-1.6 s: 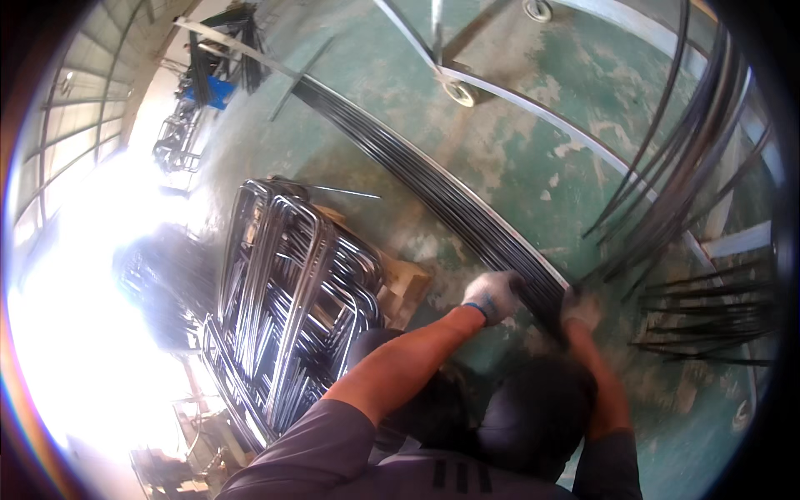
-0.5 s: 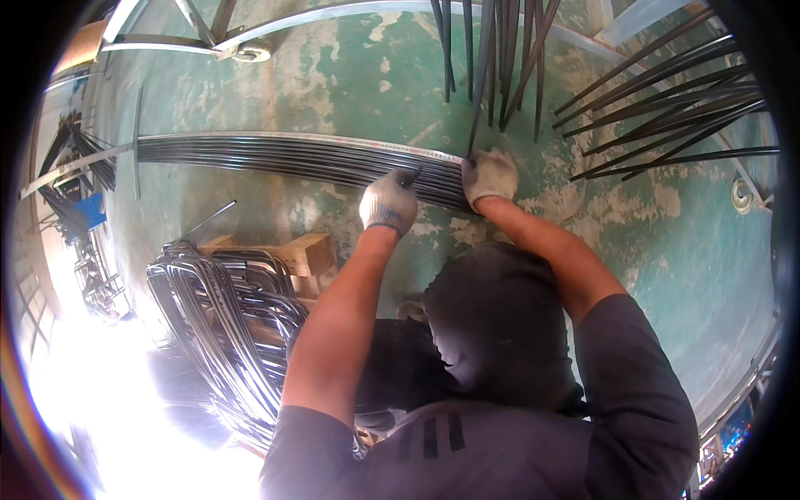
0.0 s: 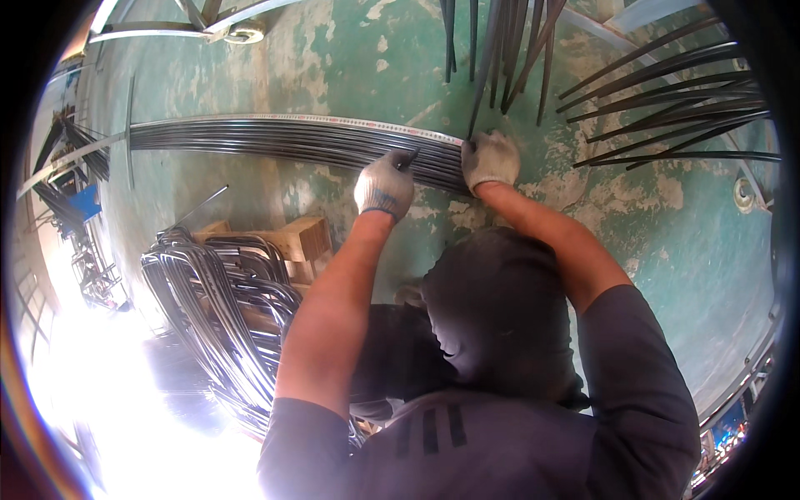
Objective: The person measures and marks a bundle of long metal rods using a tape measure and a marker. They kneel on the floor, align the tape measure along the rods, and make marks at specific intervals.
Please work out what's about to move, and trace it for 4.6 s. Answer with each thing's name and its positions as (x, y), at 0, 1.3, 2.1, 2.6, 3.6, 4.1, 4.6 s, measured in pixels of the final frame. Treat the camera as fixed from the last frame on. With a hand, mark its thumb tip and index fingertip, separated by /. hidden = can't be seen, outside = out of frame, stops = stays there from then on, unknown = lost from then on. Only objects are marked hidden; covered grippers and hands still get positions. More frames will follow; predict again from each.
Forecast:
tape measure with green case: (312, 117) (276, 120) (282, 117) (284, 121) (303, 118) (296, 122) (276, 116)
right hand: (469, 142)/(476, 145) (477, 140)/(483, 136) (486, 143)/(494, 142) (481, 135)/(489, 133) (475, 139)/(483, 139) (475, 152)/(480, 152) (473, 136)/(480, 135)

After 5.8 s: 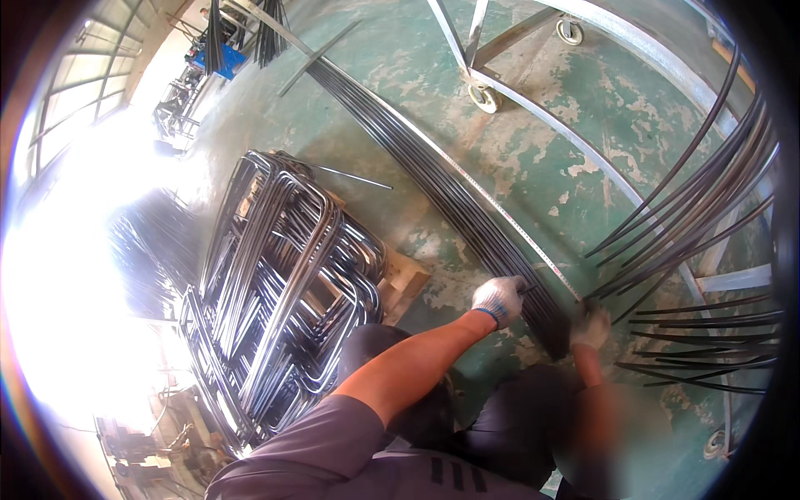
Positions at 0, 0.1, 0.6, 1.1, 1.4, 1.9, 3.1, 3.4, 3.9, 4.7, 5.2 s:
tape measure with green case: (465, 176) (463, 175) (480, 183) (484, 191) (485, 192) (483, 192) (454, 172) (454, 171) (453, 174) (441, 155) (343, 75)
black marker pen: (526, 289) (524, 290) (515, 291) (511, 307) (508, 292) (525, 275) (530, 280) (540, 271) (552, 268) (566, 292) (449, 304)
left hand: (520, 296)/(523, 286) (518, 296)/(520, 287) (516, 295)/(514, 287) (511, 314)/(507, 308) (510, 303)/(504, 295) (524, 291)/(520, 283) (530, 288)/(527, 287) (541, 281)/(540, 281) (556, 277)/(554, 277) (566, 309)/(566, 308) (443, 361)/(454, 339)
right hand: (584, 304)/(588, 304) (582, 302)/(585, 302) (574, 293)/(578, 295) (572, 296)/(574, 297) (573, 296)/(575, 298) (572, 296)/(575, 300) (578, 309)/(583, 313) (586, 318)/(587, 320) (580, 327)/(584, 328) (559, 328)/(551, 348) (459, 381)/(468, 433)

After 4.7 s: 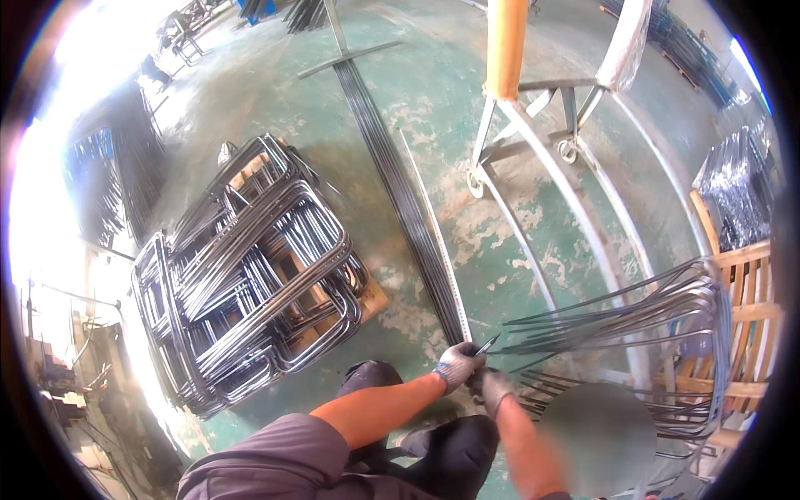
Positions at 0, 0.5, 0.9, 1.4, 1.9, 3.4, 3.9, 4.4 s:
tape measure with green case: (439, 237) (424, 190) (366, 80) (393, 5) outside outside (352, 20) (339, 20)
black marker pen: (486, 346) (460, 352) (400, 150) (416, 42) (423, 6) outside hidden hidden
left hand: (484, 356)/(483, 355) (461, 370)/(454, 363) (399, 162)/(402, 168) (412, 40)/(410, 53) (416, 3)/(414, 13) outside outside outside
right hand: (477, 365)/(469, 375) (452, 379)/(440, 405) (458, 196)/(476, 219) outside outside/(498, 3) outside outside outside

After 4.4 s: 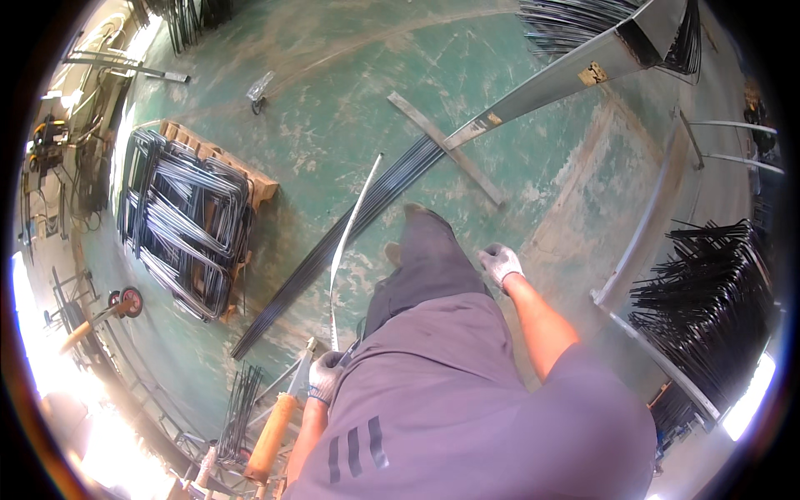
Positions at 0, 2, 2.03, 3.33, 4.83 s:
tape measure with green case: (338, 256) (323, 271) (323, 272) (305, 363) (220, 420)
left hand: (349, 360)/(346, 357) (351, 353)/(351, 351) (352, 354)/(352, 351) (347, 388)/(353, 382) (234, 421)/(238, 417)
right hand: (479, 254)/(485, 256) (473, 224)/(480, 223) (471, 221)/(478, 220) (345, 236)/(355, 230) (191, 347)/(193, 340)

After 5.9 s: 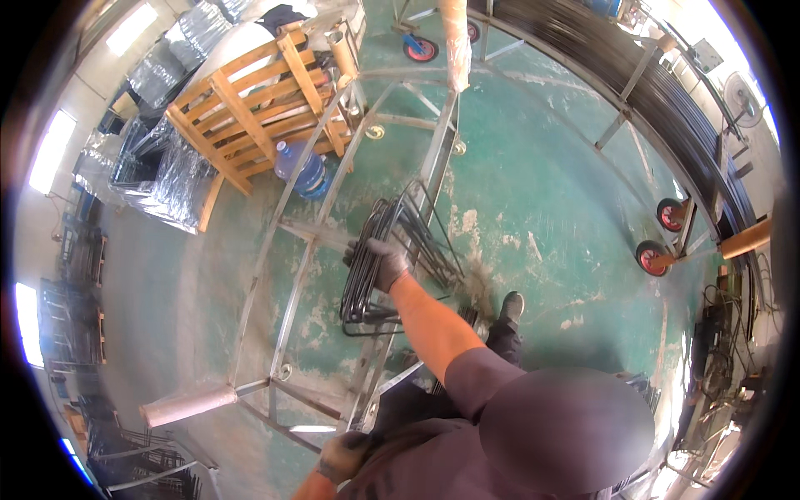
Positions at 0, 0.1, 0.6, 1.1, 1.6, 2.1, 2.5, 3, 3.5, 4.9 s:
tape measure with green case: (398, 377) (409, 361) (486, 285) (530, 166) (536, 137) (540, 133) (549, 132) (548, 186) (581, 260) (551, 327)
black marker pen: hidden hidden hidden hidden hidden hidden hidden hidden (625, 291) (595, 279)
bunch of black U-shaped bent rods: (388, 262) (395, 255) (487, 152) (561, 105) (605, 117) (618, 155) (619, 157) (617, 165) (596, 130) hidden
left hand: (372, 445)/(369, 440) (387, 433)/(382, 430) (486, 342)/(479, 340) (509, 204)/(499, 208) (521, 153)/(509, 155) (532, 149)/(519, 150) (547, 146)/(535, 150) (575, 218)/(566, 228) (631, 281)/(629, 289) (596, 278)/(595, 269)
right hand: (373, 240)/(357, 240) (382, 234)/(372, 228) (505, 117)/(498, 106) (576, 77)/(580, 82) (623, 95)/(627, 100) (633, 134)/(630, 130) (636, 138)/(631, 137) (607, 167)/(606, 166) (580, 169)/(577, 169) (457, 295)/(450, 312)

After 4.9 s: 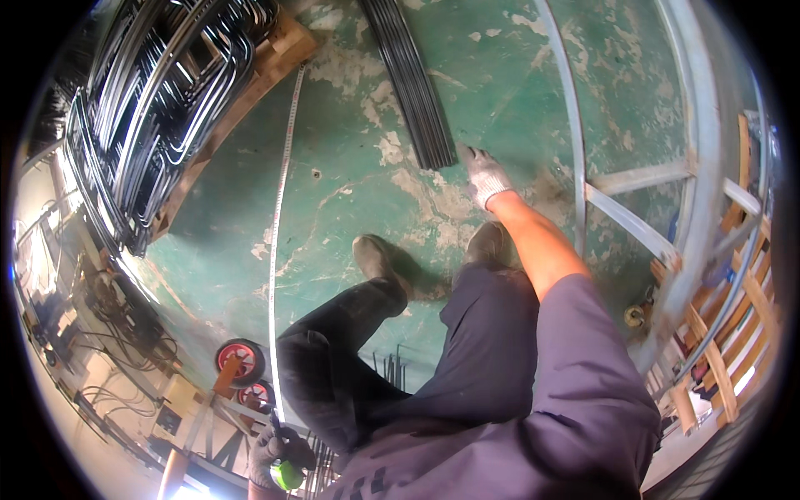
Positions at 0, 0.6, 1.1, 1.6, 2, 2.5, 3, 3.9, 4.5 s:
tape measure with green case: (272, 269) (297, 230) (290, 243) (327, 227) (382, 120) (371, 84) (375, 89) (403, 126) (407, 144)
black marker pen: (276, 429) (315, 356) (316, 417) (347, 362) (406, 252) (411, 206) (418, 244) (422, 215) (408, 283)
left hand: (276, 443)/(291, 439) (316, 370)/(328, 370) (322, 427)/(320, 424) (341, 385)/(360, 377) (405, 275)/(410, 273) (412, 233)/(417, 228) (419, 264)/(422, 262) (424, 238)/(428, 234) (419, 309)/(424, 297)
right hand: (468, 180)/(463, 146) (448, 169)/(449, 128) (338, 187)/(345, 196) (336, 162)/(306, 155) (358, 59)/(359, 64) (372, 137)/(373, 146) (367, 61)/(372, 67) (395, 89)/(400, 96) (393, 10)/(394, 18)

